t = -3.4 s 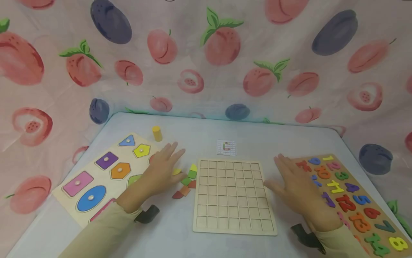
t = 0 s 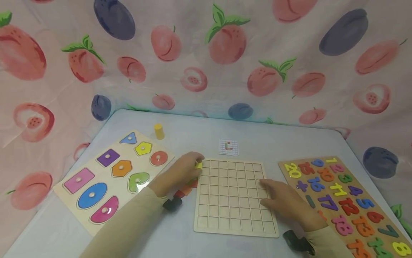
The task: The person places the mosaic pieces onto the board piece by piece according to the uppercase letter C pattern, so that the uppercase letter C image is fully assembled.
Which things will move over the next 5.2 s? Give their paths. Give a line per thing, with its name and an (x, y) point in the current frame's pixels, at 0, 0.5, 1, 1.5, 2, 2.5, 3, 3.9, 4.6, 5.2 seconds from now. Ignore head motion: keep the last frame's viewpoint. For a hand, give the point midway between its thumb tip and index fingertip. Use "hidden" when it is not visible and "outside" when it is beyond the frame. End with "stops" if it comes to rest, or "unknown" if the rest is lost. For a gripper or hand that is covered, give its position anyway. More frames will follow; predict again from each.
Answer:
yellow quarter-circle mosaic piece: (199, 166) (212, 169) (221, 171) (223, 171) stops
left hand: (203, 164) (216, 167) (224, 168) (226, 170) (227, 171) (222, 170) (206, 167) (186, 172) stops

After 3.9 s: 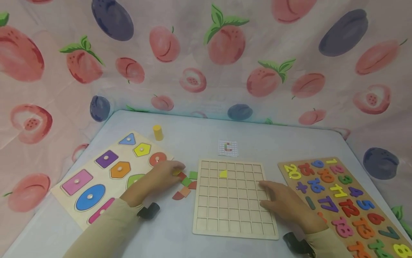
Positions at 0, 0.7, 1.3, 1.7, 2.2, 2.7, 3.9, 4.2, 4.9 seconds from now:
red square mosaic piece: (182, 176) (181, 175) (182, 173) (188, 171) (204, 171) (214, 173) (222, 172) (225, 172) (229, 173)
left hand: (185, 173) (184, 173) (183, 171) (190, 167) (206, 168) (216, 170) (223, 168) (226, 169) (230, 170)

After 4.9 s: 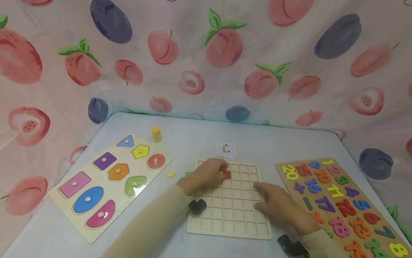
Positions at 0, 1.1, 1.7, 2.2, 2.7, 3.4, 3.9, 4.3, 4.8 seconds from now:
left hand: (228, 172) (223, 170) (200, 165) (184, 167) (173, 170) (174, 171) stops

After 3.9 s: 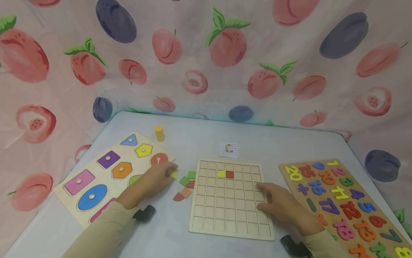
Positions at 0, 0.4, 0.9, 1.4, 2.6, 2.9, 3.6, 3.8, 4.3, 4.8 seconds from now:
yellow quarter-circle mosaic piece: (174, 175) (174, 175) (174, 175) (178, 172) (216, 171) (222, 172) (233, 174) (235, 174) (239, 175) (239, 175)
left hand: (177, 173) (177, 173) (176, 173) (179, 171) (217, 169) (222, 170) (234, 171) (236, 171) (240, 172) (240, 173)

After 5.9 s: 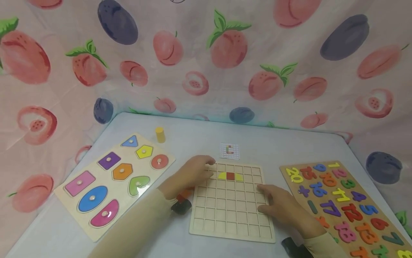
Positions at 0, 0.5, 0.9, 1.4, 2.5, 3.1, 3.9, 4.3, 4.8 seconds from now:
green square mosaic piece: (192, 176) (192, 176) (192, 176) (192, 176) (192, 174) (193, 172) (213, 179) (217, 182) (218, 182)
left hand: (215, 167) (202, 167) (197, 167) (191, 171) (193, 172) (195, 170) (215, 178) (218, 179) (219, 179)

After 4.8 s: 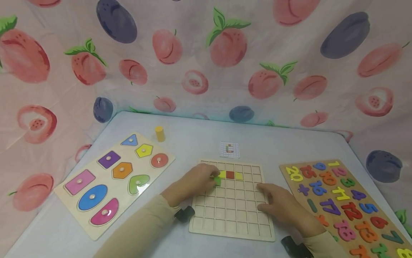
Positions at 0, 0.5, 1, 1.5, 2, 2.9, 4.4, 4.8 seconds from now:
left hand: (219, 178) (222, 179) (223, 179) (223, 179) (215, 175) (188, 175) (182, 177) (187, 177)

